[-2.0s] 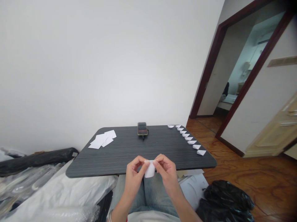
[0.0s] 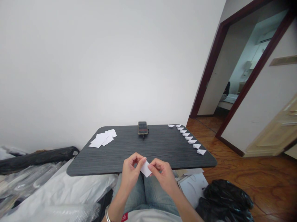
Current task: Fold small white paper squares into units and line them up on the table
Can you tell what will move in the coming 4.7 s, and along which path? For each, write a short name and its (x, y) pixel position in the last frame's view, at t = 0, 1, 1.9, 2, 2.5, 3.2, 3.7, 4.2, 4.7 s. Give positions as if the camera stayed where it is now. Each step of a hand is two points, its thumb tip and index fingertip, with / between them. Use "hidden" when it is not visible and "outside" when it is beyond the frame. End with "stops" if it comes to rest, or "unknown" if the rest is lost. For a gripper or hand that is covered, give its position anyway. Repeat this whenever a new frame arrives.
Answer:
small folded white paper: (146, 169) (153, 168) (153, 167) (153, 167) (152, 169) (152, 171) (152, 171) (147, 166) (147, 165)
left hand: (145, 157)/(143, 163) (151, 164)/(151, 169) (151, 166)/(150, 170) (150, 166)/(150, 171) (151, 166)/(150, 170) (151, 164)/(151, 170) (151, 163)/(151, 169) (145, 158)/(145, 165) (144, 157)/(143, 162)
right hand: (149, 165)/(150, 172) (156, 161)/(155, 166) (158, 161)/(157, 165) (157, 162)/(156, 165) (157, 165)/(156, 169) (155, 164)/(155, 171) (152, 163)/(153, 169) (152, 165)/(153, 172) (153, 164)/(152, 170)

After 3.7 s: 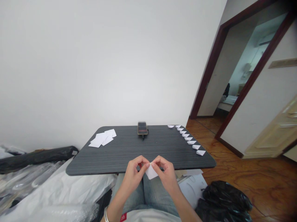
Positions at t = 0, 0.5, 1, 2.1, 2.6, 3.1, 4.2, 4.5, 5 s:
small folded white paper: (151, 171) (146, 166) (146, 165) (148, 162) (150, 164) (148, 167) (147, 161) stops
left hand: (150, 163)/(150, 169) (145, 158)/(144, 165) (143, 157)/(143, 162) (148, 161)/(147, 158) (149, 162)/(150, 158) (152, 166)/(151, 166) (148, 160)/(144, 166) stops
right hand: (152, 163)/(153, 169) (152, 166)/(153, 172) (153, 164)/(152, 170) (153, 163)/(154, 159) (154, 164)/(153, 161) (153, 165)/(154, 167) (152, 167)/(152, 169) (151, 165)/(149, 167) (151, 164)/(148, 172)

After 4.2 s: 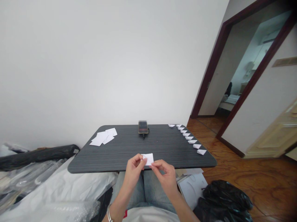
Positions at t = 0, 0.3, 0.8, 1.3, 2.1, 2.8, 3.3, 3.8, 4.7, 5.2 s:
left hand: (148, 159)/(145, 165) (147, 158)/(144, 163) (148, 159)/(145, 164) (147, 158)/(145, 165) (147, 158)/(145, 166) (149, 159)/(146, 165) (150, 159)/(142, 160) (150, 159)/(142, 159) (151, 159)/(147, 164) (144, 152)/(145, 163)

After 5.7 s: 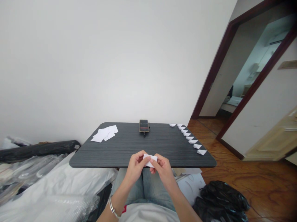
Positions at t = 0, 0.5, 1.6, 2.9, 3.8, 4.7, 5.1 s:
left hand: (152, 156)/(148, 162) (146, 152)/(144, 160) (147, 156)/(154, 158) (151, 158)/(146, 163) (150, 157)/(145, 162) (151, 156)/(147, 163) (151, 157)/(145, 159)
right hand: (150, 159)/(152, 165) (150, 162)/(152, 166) (156, 162)/(154, 163) (153, 160)/(153, 165) stops

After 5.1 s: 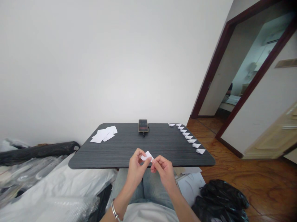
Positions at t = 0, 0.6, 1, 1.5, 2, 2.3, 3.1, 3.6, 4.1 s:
small folded white paper: (147, 157) (148, 156) (148, 156) (147, 158) (146, 159) (147, 160) (148, 160) (150, 161) (154, 162)
left hand: (151, 157)/(145, 159) (150, 159)/(141, 156) (147, 157)/(141, 154) (151, 161)/(142, 151) (149, 161)/(147, 156) (150, 160)/(146, 164) (150, 158)/(148, 162) (151, 159)/(151, 158) (153, 161)/(155, 161)

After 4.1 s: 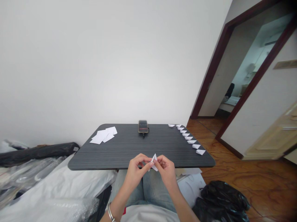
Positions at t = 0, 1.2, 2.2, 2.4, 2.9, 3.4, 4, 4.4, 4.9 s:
small folded white paper: (154, 163) (148, 165) (151, 163) (153, 161) (151, 164) (150, 165) (150, 164) (148, 165) (146, 161)
left hand: (153, 162)/(155, 162) (150, 159)/(146, 164) (148, 161)/(148, 164) (148, 162)/(149, 166) (148, 162)/(149, 159) (149, 158)/(146, 151) (152, 161)/(148, 165) (150, 158)/(147, 161) (148, 158)/(144, 159)
right hand: (153, 160)/(153, 164) (151, 162)/(154, 169) (155, 160)/(154, 165) (159, 157)/(153, 157) (152, 166)/(153, 156) (152, 162)/(154, 167) (152, 162)/(155, 171) (153, 161)/(155, 171) (156, 161)/(154, 161)

